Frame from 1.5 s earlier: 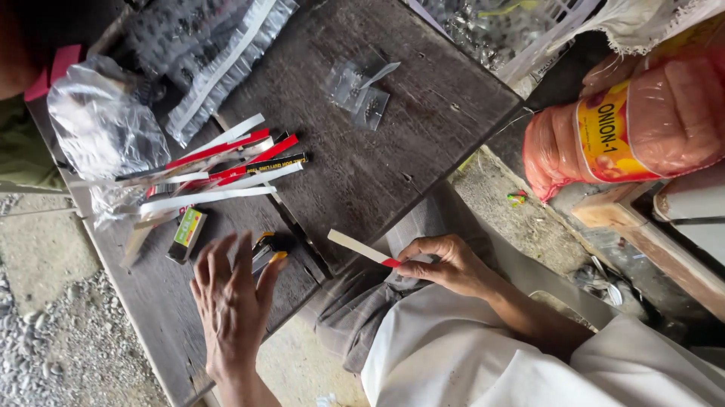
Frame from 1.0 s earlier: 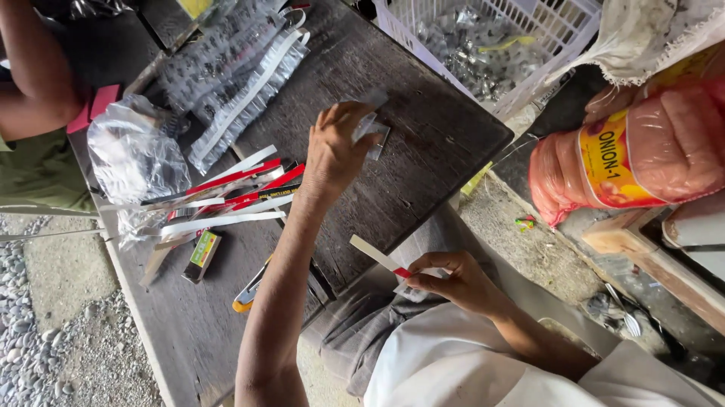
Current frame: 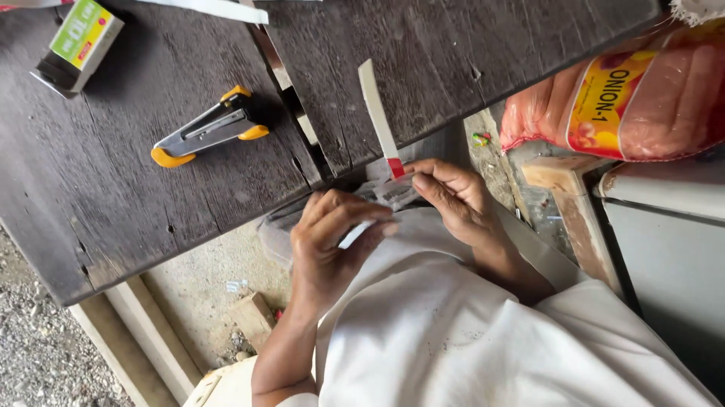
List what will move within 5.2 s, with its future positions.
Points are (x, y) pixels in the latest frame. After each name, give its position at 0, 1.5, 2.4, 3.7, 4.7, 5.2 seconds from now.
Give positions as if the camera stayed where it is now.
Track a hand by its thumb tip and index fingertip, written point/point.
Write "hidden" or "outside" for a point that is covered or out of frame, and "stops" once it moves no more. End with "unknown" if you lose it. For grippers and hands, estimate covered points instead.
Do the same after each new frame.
metal stapler with yellow ends: (210, 129) (210, 129) (226, 116) (384, 198) (384, 200) (379, 212)
cardboard strip with stapled sachets: (394, 166) (384, 185) (389, 185) (393, 183) (391, 189) (383, 190)
small clear plastic sachet: (368, 220) (378, 207) hidden hidden hidden hidden
left hand: (395, 223)/(391, 211) (376, 213)/(367, 199) (252, 141)/(206, 89) (400, 212)/(380, 180) (397, 208)/(383, 191) (390, 228)/(379, 194)
right hand: (415, 180)/(401, 172) (401, 198)/(390, 194) (411, 193)/(401, 189) (411, 182)/(401, 175) (402, 212)/(396, 181) (402, 232)/(388, 182)

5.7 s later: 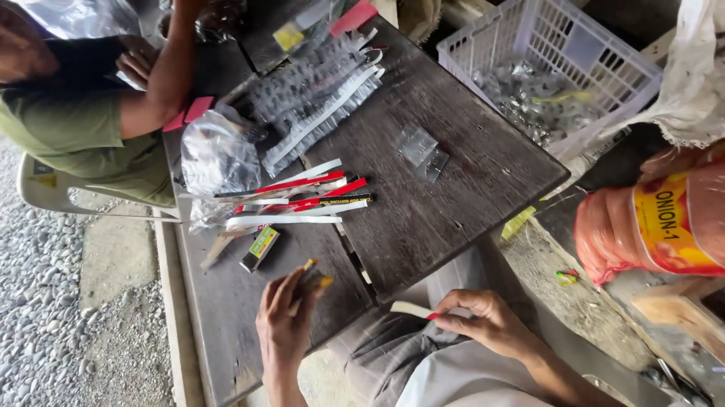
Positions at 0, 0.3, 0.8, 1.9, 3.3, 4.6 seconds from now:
metal stapler with yellow ends: (308, 285) (289, 280) stops
cardboard strip with stapled sachets: (432, 315) (445, 301) (441, 300) (451, 303) (427, 325) (428, 315)
small clear plastic sachet: (434, 165) (434, 165) (433, 165) (407, 326) (422, 326) (410, 316)
left hand: (318, 292)/(304, 271) (340, 264)/(314, 235) (460, 225)/(439, 182) (421, 339)/(422, 331) (402, 328)/(416, 322) (404, 321)/(403, 321)
right hand: (437, 321)/(436, 322) (454, 305)/(451, 311) (447, 305)/(444, 304) (459, 301)/(457, 307) (433, 330)/(429, 324) (439, 312)/(427, 313)

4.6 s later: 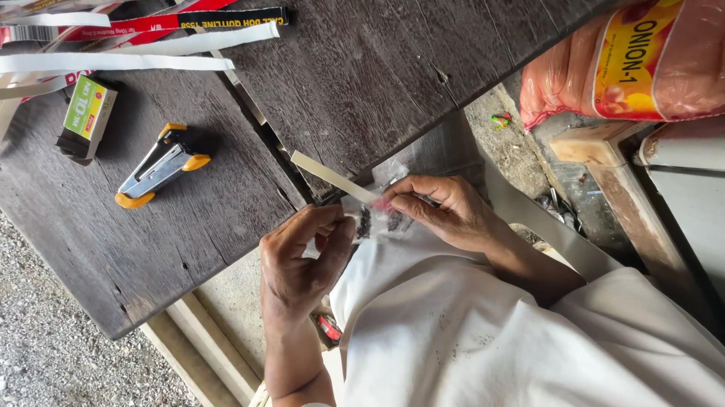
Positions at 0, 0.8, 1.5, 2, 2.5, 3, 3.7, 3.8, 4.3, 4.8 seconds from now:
metal stapler with yellow ends: (162, 167) (162, 167) (162, 167) (162, 167) (168, 156) (356, 218) (372, 216) (371, 212) (369, 214) (382, 205)
cardboard strip with stapled sachets: (381, 203) (378, 203) (380, 211) (379, 210) (396, 192) (397, 190) (387, 197) (387, 195) (379, 200) (394, 186)
small clear plastic sachet: (362, 223) (383, 245) (391, 226) (386, 226) (395, 206) hidden hidden hidden hidden hidden
left hand: (353, 224)/(351, 225) (373, 232)/(371, 231) (379, 216)/(363, 210) (349, 227)/(339, 219) (194, 166)/(144, 129) (373, 242)/(343, 192) (388, 233)/(366, 197) (389, 232)/(368, 195) (387, 228)/(367, 208) (390, 217)/(380, 200)
right hand: (395, 200)/(379, 200) (395, 193)/(379, 204) (404, 203)/(391, 214) (393, 208)/(381, 209) (417, 192)/(401, 192) (419, 195)/(408, 183) (406, 204)/(397, 190) (403, 203)/(394, 189) (408, 216)/(386, 179) (404, 214)/(394, 194)

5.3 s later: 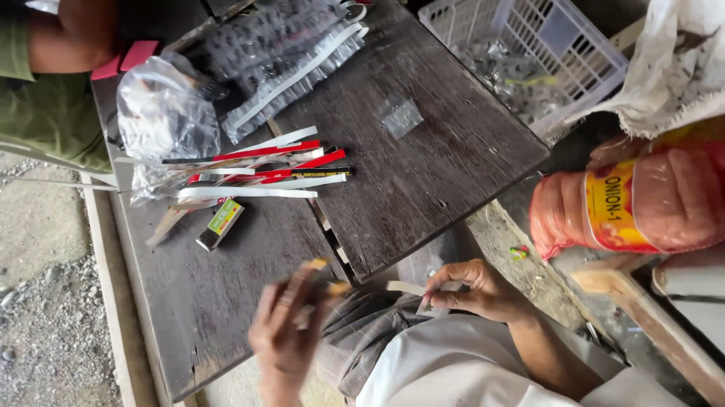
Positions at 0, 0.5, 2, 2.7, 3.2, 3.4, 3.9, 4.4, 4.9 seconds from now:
metal stapler with yellow ends: (315, 289) (249, 244) stops
cardboard strip with stapled sachets: (426, 293) (443, 277) (454, 259) (449, 256) (432, 265) (426, 267) (411, 274) (413, 275) (419, 271)
small clear plastic sachet: (401, 118) (401, 118) (391, 231) (373, 250) (391, 298) (395, 273) (413, 282) stops
left hand: (335, 296)/(314, 269) (369, 204)/(357, 184) (401, 253)/(394, 242) (362, 262)/(368, 250) (385, 317)/(403, 319) (397, 295)/(405, 286) (407, 275)/(394, 265) (408, 274)/(399, 268) (263, 255)/(231, 224)
right hand: (431, 305)/(425, 300) (440, 287)/(438, 282) (457, 262)/(456, 261) (453, 260)/(449, 259) (440, 261)/(431, 263) (439, 264)/(429, 265) (440, 282)/(423, 281) (421, 278)/(416, 277) (429, 268)/(420, 271)

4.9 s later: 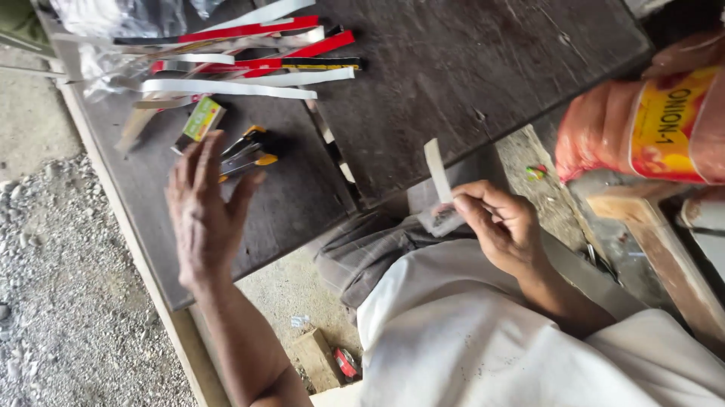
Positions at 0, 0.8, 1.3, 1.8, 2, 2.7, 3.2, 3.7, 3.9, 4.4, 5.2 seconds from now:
metal stapler with yellow ends: (241, 156) (411, 220) (393, 211) (404, 215) (402, 216) (408, 224) (421, 227) (423, 223) (422, 225) (420, 229) (279, 181)
cardboard strip with stapled sachets: (446, 203) (453, 197) (443, 215) (427, 210) (422, 209) (447, 211) (442, 216) (433, 215) (432, 215) (429, 216) (470, 195)
left hand: (258, 173)/(215, 133) (419, 245)/(398, 197) (421, 250)/(394, 199) (420, 229)/(398, 201) (417, 229)/(395, 203) (406, 233)/(391, 190) (422, 243)/(406, 198) (424, 235)/(411, 201) (423, 234)/(411, 204) (425, 232)/(413, 216) (336, 146)/(306, 104)
right hand: (460, 201)/(448, 203) (470, 201)/(461, 195) (462, 218)/(452, 214) (443, 215)/(431, 214) (440, 219)/(431, 212) (459, 209)/(449, 203) (449, 211)/(443, 209) (442, 210)/(442, 205) (442, 217)/(449, 192) (432, 232)/(431, 208) (477, 197)/(475, 189)

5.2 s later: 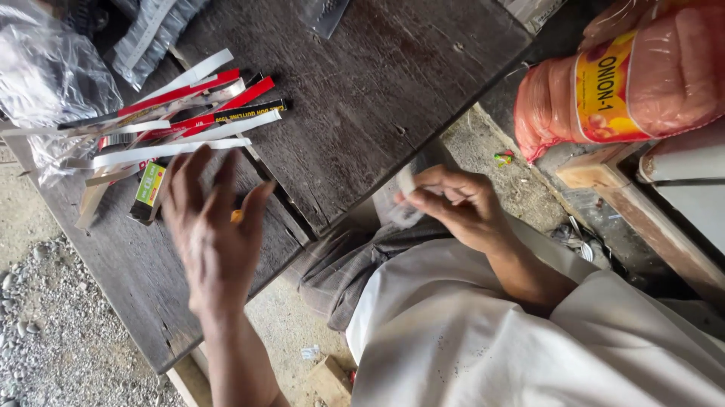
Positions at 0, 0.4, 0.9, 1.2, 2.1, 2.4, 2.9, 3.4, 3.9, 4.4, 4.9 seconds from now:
cardboard strip with stapled sachets: (409, 198) (594, 142) (611, 166) (421, 176) (373, 237) (374, 237) (374, 235) (367, 227) (351, 233) (363, 225) (346, 223)
small clear plastic sachet: (326, 16) (334, 4) (343, 188) (351, 258) (374, 254) (382, 257) (283, 304) (371, 244) (366, 244) (322, 251) (356, 235)
left hand: (270, 180)/(234, 148) (350, 64)/(340, 16) (363, 211)/(345, 196) (352, 263)/(340, 257) (362, 247)/(353, 253) (343, 254)/(353, 246) (296, 306)/(295, 303) (353, 240)/(349, 240) (348, 234)/(339, 242) (314, 244)/(314, 243) (336, 224)/(332, 232)
right hand: (415, 198)/(412, 191) (648, 98)/(620, 104) (654, 108)/(656, 121) (429, 167)/(424, 171) (381, 229)/(373, 237) (379, 229)/(373, 236) (372, 224)/(369, 231) (370, 216)/(369, 229) (381, 219)/(379, 238) (374, 228)/(367, 217) (380, 233)/(364, 212)

